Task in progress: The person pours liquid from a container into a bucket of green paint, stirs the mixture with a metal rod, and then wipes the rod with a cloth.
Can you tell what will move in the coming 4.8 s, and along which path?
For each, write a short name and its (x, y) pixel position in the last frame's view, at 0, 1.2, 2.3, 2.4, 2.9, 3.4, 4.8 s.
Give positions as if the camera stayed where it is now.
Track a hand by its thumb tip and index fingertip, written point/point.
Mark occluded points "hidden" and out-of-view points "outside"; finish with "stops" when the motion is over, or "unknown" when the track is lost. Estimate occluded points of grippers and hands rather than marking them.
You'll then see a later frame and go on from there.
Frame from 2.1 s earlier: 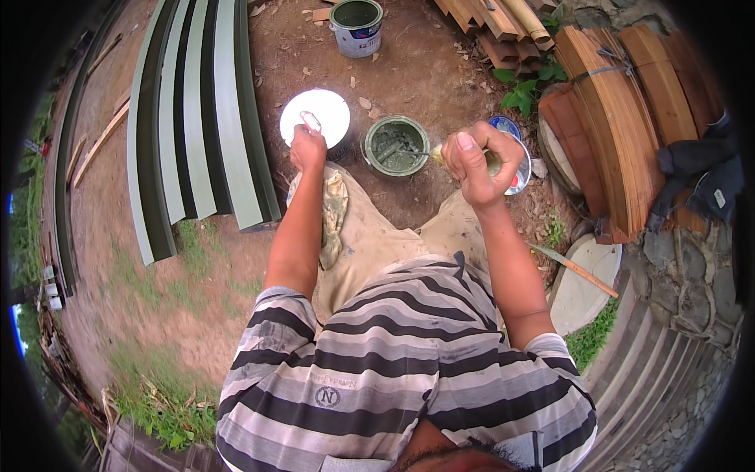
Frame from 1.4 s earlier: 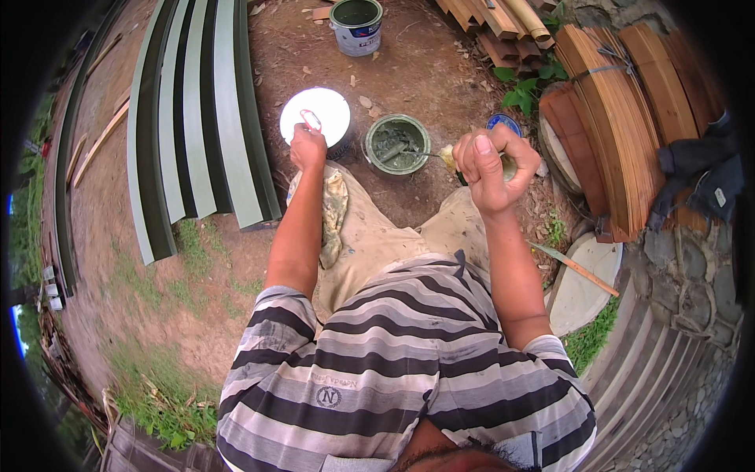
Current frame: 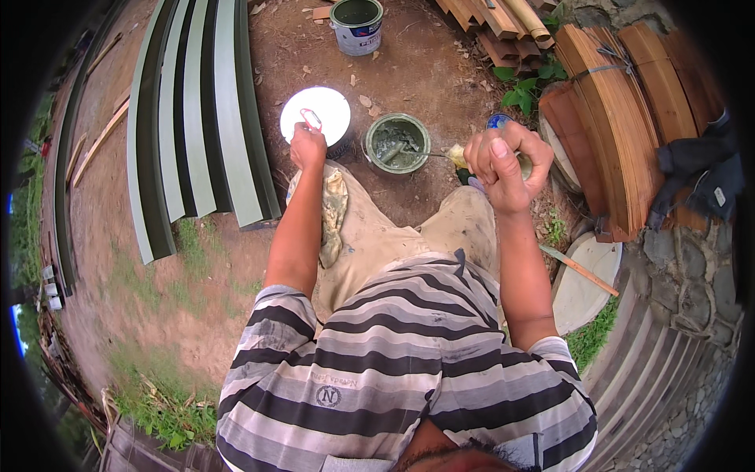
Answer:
long paint roller with yellow handle: (441, 155) (438, 161) (469, 194) (469, 195) (466, 207) (456, 210) (455, 206)
right hand: (488, 136)/(499, 167) (477, 152)/(488, 177) (528, 261)/(540, 242) (523, 263)/(535, 243) (524, 276)/(531, 263) (502, 285)/(510, 282) (501, 277)/(509, 272)

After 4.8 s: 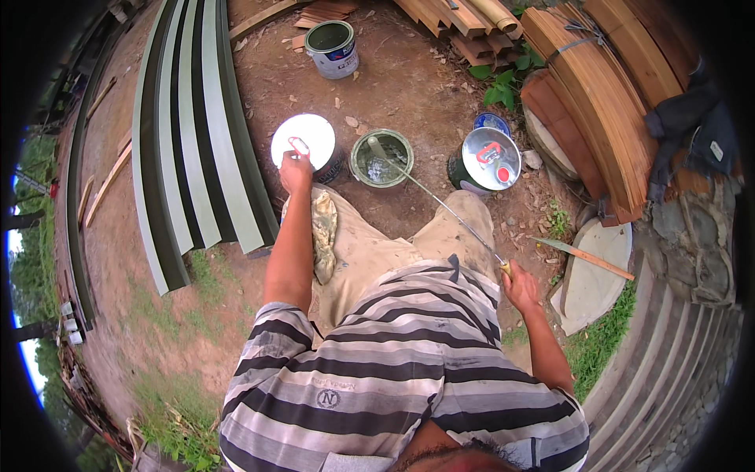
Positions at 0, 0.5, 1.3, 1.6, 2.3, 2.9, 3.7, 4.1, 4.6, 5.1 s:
long paint roller with yellow handle: (449, 210) (453, 207) (451, 209) (451, 209) (456, 207) (475, 198) (404, 167) (423, 154) (417, 157) (425, 165)
right hand: (505, 275)/(512, 268) (507, 276)/(514, 271) (508, 275)/(515, 271) (506, 276)/(513, 269) (510, 267)/(520, 262) (556, 248)/(559, 221) (429, 168)/(440, 147) (450, 140)/(465, 123) (443, 145)/(453, 130) (460, 154)/(468, 140)

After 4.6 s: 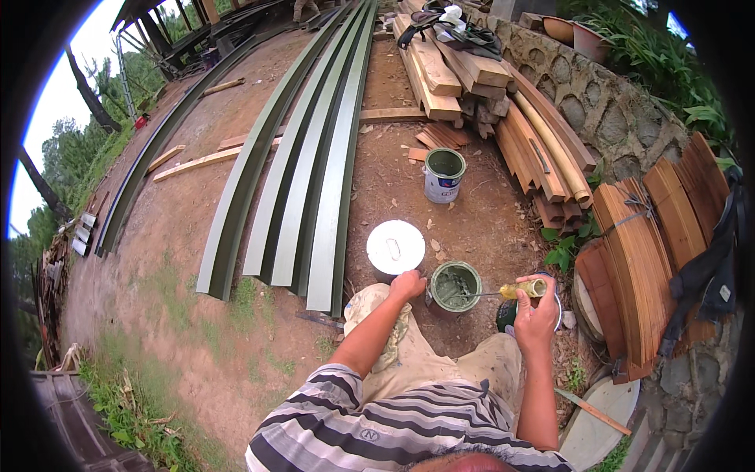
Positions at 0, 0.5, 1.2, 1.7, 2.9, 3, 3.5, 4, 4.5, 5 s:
small bucket of green paint: (454, 289) (454, 289) (454, 289) (452, 292) (474, 261) (472, 263) (462, 268) hidden hidden hidden
long paint roller with yellow handle: (498, 293) (500, 301) (513, 300) (501, 307) (514, 291) (510, 289) (535, 328) hidden (132, 444) (65, 361)
paint-stained rag: (387, 330) (387, 330) (438, 313) (424, 292) (469, 298) (467, 301) (450, 323) outside hidden hidden
left hand: (423, 277)/(416, 278) (427, 276)/(420, 275) (426, 285)/(422, 286) (434, 275)/(428, 272) (458, 301)/(462, 296) (452, 298)/(454, 294) (440, 309)/(432, 296) (228, 396)/(234, 359) unknown
right hand: (519, 289)/(529, 280) (528, 299)/(536, 290) (528, 293)/(537, 285) (530, 309)/(540, 301) (523, 303)/(535, 291) (519, 301)/(532, 289) (550, 355)/(565, 329) unknown

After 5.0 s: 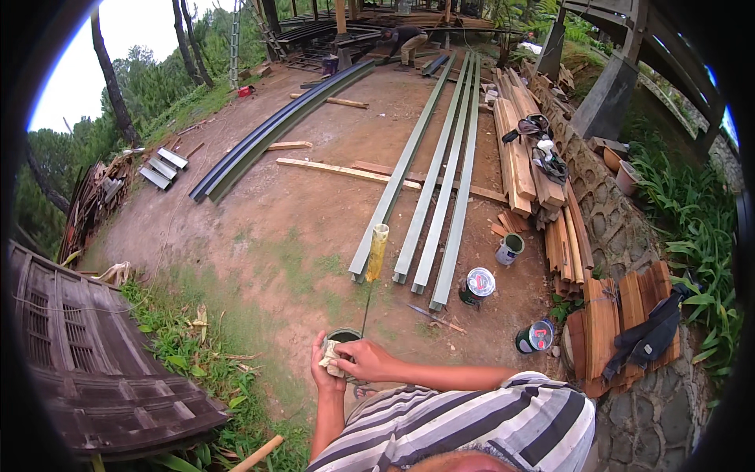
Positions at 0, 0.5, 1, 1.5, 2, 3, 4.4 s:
small bucket of green paint: (344, 347) (232, 309) (161, 268) (136, 242) (121, 220) (108, 210) (128, 181)
long paint roller with yellow handle: (370, 287) (280, 281) (187, 247) (129, 213) (118, 195) (118, 180) (135, 169)
paint-stained rag: (334, 358) (237, 323) (164, 287) (143, 258) (125, 233) (110, 216) (127, 183)
left hand: (320, 347)/(322, 331) (226, 314)/(231, 310) (156, 283)/(157, 284) (138, 256)/(139, 255) (122, 230)/(124, 229) (108, 214)/(109, 213) (126, 181)/(127, 182)
right hand: (338, 363)/(342, 357) (243, 311)/(234, 301) (163, 203)/(157, 177) (127, 211)/(128, 209) (118, 193)/(119, 191) (123, 155)/(125, 152) (138, 160)/(143, 158)

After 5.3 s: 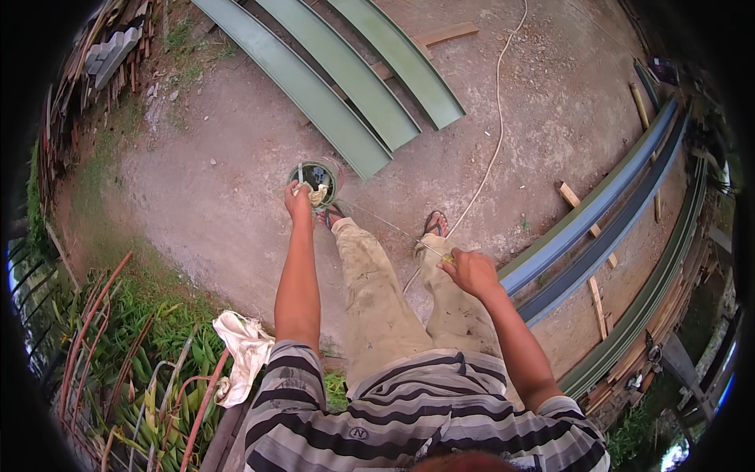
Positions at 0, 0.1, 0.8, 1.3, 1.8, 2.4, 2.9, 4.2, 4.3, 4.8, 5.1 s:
small bucket of green paint: (314, 185) (308, 177) (302, 168) stops
long paint roller with yellow handle: (389, 224) (377, 217) (353, 204) (360, 209) (357, 199) (349, 201) (354, 196) (311, 186) stops
paint-stained rag: (314, 192) (315, 185) (276, 207) (368, 290) (364, 286) (364, 288) (366, 288) (340, 259) (340, 258) (346, 256) (350, 257)
left hand: (306, 187)/(297, 179) (308, 179)/(298, 172) (271, 210)/(271, 209) (362, 291)/(359, 280) (364, 293)/(359, 283) (363, 295)/(358, 286) (363, 294)/(359, 286) (342, 264)/(338, 264) (341, 264)/(337, 264) (346, 263)/(342, 260) (349, 262)/(345, 262)
right hand: (441, 267)/(456, 262) (424, 259)/(439, 253) (403, 249)/(412, 243) (421, 232)/(424, 225) (415, 226)/(417, 221) (414, 225)/(418, 218) (415, 223)/(419, 217) (329, 202)/(333, 195) stops

